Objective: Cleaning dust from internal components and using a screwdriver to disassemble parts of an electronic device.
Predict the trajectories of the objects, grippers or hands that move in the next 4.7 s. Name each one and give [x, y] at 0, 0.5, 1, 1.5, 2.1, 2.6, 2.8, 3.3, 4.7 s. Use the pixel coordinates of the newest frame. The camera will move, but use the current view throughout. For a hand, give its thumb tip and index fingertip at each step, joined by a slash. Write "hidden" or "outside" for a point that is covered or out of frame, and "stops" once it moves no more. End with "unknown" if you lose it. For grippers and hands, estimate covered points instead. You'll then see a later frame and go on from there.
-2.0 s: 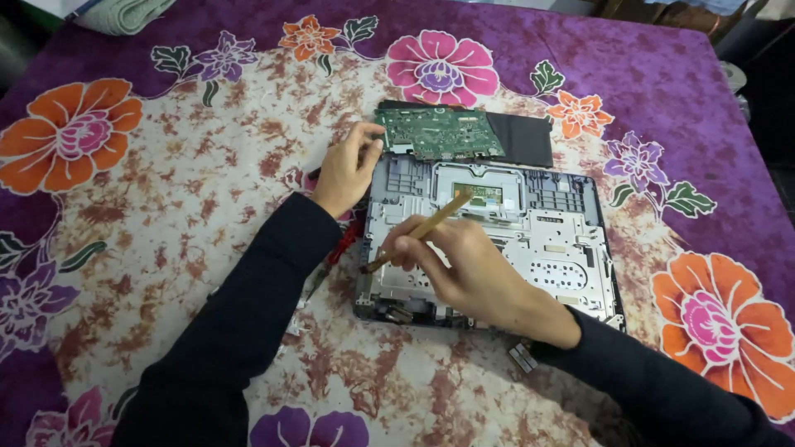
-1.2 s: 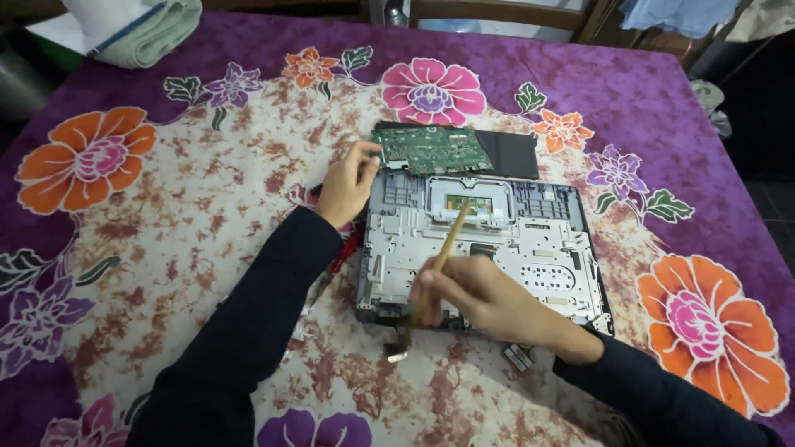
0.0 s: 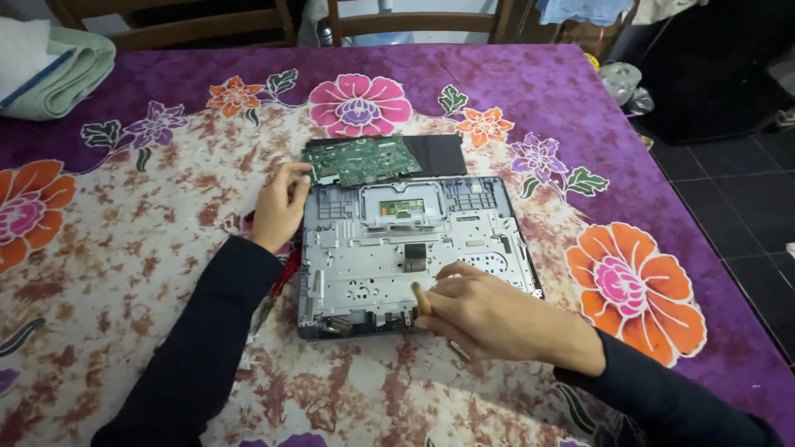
small brush with yellow wooden handle: [424, 304] [465, 306] [503, 275] [514, 265] [527, 255] [512, 238] [505, 243] [491, 234] [440, 256]
right hand: [417, 325]/[445, 328] [453, 313]/[465, 313] [485, 292]/[498, 301] [504, 276]/[521, 281] [527, 272]/[544, 277] [490, 245]/[497, 257] [494, 250]/[495, 261] [473, 237]/[473, 246] [428, 269]/[422, 281]

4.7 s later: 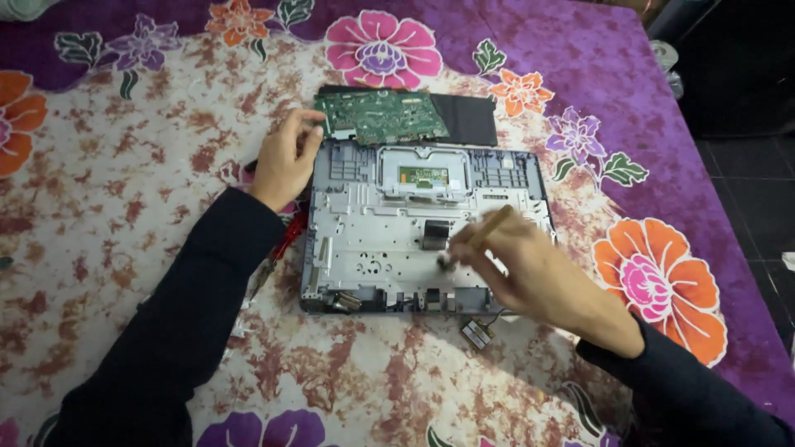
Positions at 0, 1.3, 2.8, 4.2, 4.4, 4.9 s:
small brush with yellow wooden handle: [476, 238] [477, 247] [514, 255] [542, 293] [534, 301] [510, 287]
right hand: [460, 252]/[451, 263] [456, 266]/[452, 286] [496, 271]/[489, 286] [535, 308]/[548, 326] [526, 315]/[537, 327] [484, 301]/[473, 292]

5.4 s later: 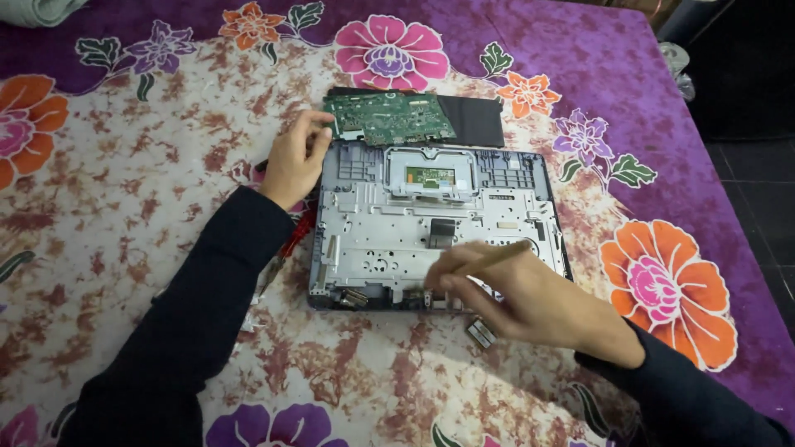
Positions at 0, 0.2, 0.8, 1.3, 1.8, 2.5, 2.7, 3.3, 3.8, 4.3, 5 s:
small brush with yellow wooden handle: [472, 267] [448, 274] [432, 261] [421, 301] [425, 256] [493, 228] [506, 230] [553, 209] [579, 221] [576, 173] [555, 163]
right hand: [445, 281]/[436, 290] [428, 290]/[417, 298] [411, 283]/[406, 292] [404, 319]/[412, 323] [404, 275]/[405, 292] [475, 240]/[476, 252] [486, 248]/[492, 254] [533, 224]/[532, 239] [569, 238]/[575, 250] [561, 177]/[552, 191] [538, 173]/[534, 180]

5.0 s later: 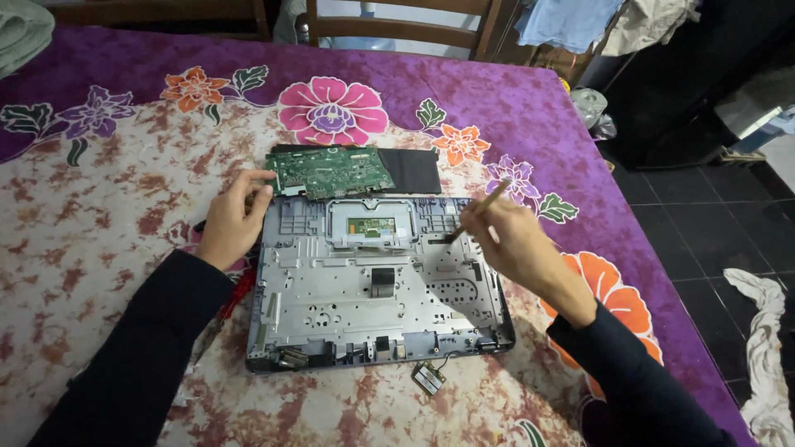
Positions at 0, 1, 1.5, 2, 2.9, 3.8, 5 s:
small brush with yellow wooden handle: [478, 211] [506, 182] [502, 172] [496, 167] [492, 174] [368, 182] [279, 244]
right hand: [465, 221]/[462, 227] [490, 191]/[491, 204] [490, 183]/[486, 194] [482, 175]/[477, 186] [487, 182]/[490, 191] [344, 196]/[349, 211] [256, 257]/[268, 282]

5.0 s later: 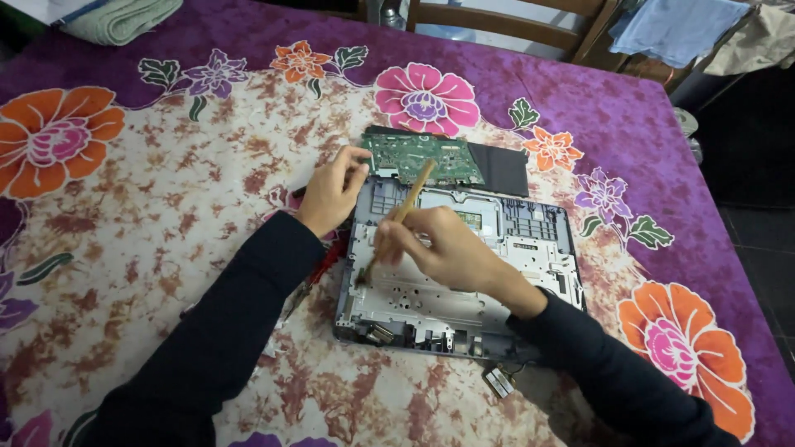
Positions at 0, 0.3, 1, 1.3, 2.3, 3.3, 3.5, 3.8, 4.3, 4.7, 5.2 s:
small brush with yellow wooden handle: [396, 221] [402, 209] [403, 181] [405, 184] [535, 291] [590, 279] [586, 288] [622, 285] [612, 279] [599, 262] [583, 213]
green laptop motherboard: [420, 160] [420, 160] [420, 160] [420, 160] [420, 160] [420, 160] [420, 160] [420, 160] [420, 160] [422, 158] [420, 139]
left hand: [364, 165]/[365, 159] [364, 163]/[367, 158] [366, 163]/[368, 157] [365, 164]/[368, 158] [370, 166]/[371, 156] [368, 164]/[370, 158] [368, 163]/[370, 158] [366, 165]/[370, 158] [368, 165]/[372, 158] [368, 162]/[369, 153] [370, 144]/[363, 126]
right hand: [377, 230]/[379, 256] [382, 222]/[378, 237] [384, 190]/[378, 205] [390, 187]/[392, 220] [514, 300]/[503, 317] [568, 286]/[554, 317] [569, 289]/[561, 322] [598, 287]/[575, 319] [597, 283]/[579, 318] [575, 277]/[562, 307] [557, 209]/[546, 189]

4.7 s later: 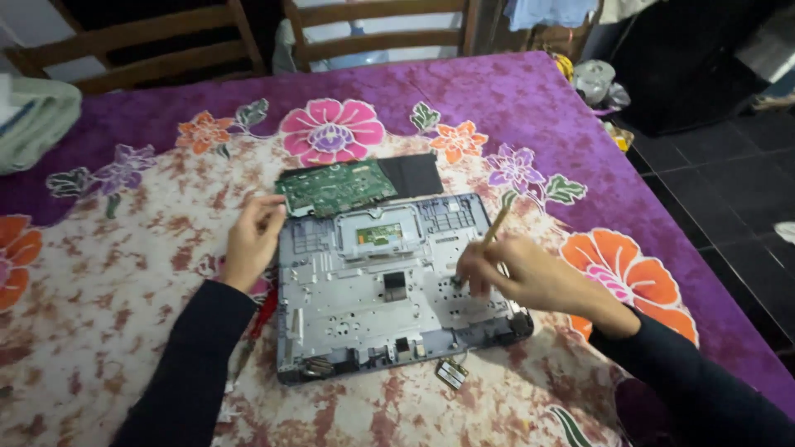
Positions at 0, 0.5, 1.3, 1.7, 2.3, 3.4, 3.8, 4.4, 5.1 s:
small brush with yellow wooden handle: [484, 243] [464, 202] [470, 284] [471, 290] [465, 295] [462, 295] [454, 274] [410, 257] [414, 254]
green laptop motherboard: [335, 189] [318, 175] [362, 308] [363, 321] [360, 325] stops
left hand: [280, 208]/[281, 200] [267, 195]/[256, 181] [287, 337]/[287, 315] [284, 353]/[279, 304] [283, 360]/[279, 316] [329, 281]/[329, 266] [355, 293]/[354, 286] [365, 302]/[364, 286] [368, 306]/[359, 286]
right hand: [466, 264]/[469, 293] [439, 206]/[427, 190] [437, 304]/[456, 295] [439, 312]/[457, 303] [433, 317]/[446, 306] [433, 315]/[442, 302] [433, 282]/[430, 277] [399, 271]/[398, 275] [392, 277]/[393, 264]

